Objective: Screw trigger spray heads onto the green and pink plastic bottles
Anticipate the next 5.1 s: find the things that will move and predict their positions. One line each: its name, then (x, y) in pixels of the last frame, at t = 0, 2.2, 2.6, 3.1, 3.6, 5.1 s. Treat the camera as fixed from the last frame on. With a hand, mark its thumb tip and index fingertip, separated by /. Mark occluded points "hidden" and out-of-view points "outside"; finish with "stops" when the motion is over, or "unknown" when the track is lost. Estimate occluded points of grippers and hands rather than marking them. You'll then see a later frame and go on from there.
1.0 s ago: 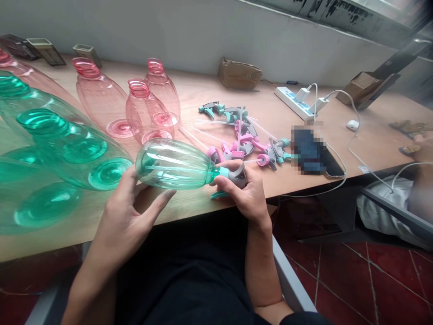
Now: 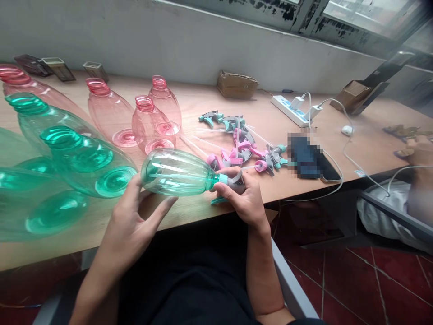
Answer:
green plastic bottle: (177, 173) (177, 175) (179, 173) (176, 194) (181, 199) (298, 83)
teal and grey spray head: (233, 183) (232, 184) (234, 184) (232, 196) (231, 193) (343, 59)
left hand: (176, 197)/(162, 171) (168, 197)/(151, 173) (170, 200)/(153, 169) (167, 208)/(151, 169) (184, 225)/(154, 171) (197, 218)/(191, 187)
right hand: (214, 187)/(215, 177) (212, 189)/(214, 179) (215, 188)/(216, 177) (231, 182)/(215, 184) (237, 170)/(215, 183) (317, 59)/(330, 57)

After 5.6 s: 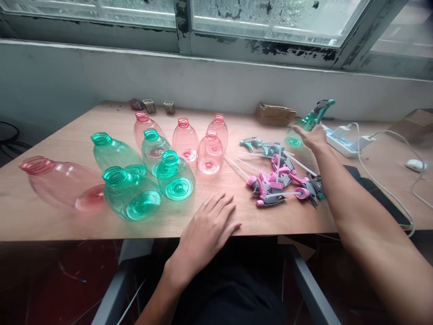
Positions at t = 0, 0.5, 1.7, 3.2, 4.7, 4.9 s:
green plastic bottle: (175, 177) (175, 177) (204, 181) (170, 172) stops
pink plastic bottle: (210, 153) (210, 153) (210, 153) (228, 160) (227, 192) (227, 192)
left hand: (239, 224)/(239, 208) (190, 191)/(177, 166) (216, 197)/(187, 166) (233, 161)/(220, 136) (227, 207)/(216, 174) (227, 207)/(216, 174)
right hand: (293, 127)/(309, 125) (335, 171)/(336, 167) (261, 193)/(268, 176) (297, 187)/(310, 175) (301, 186)/(311, 171) (301, 185)/(309, 171)

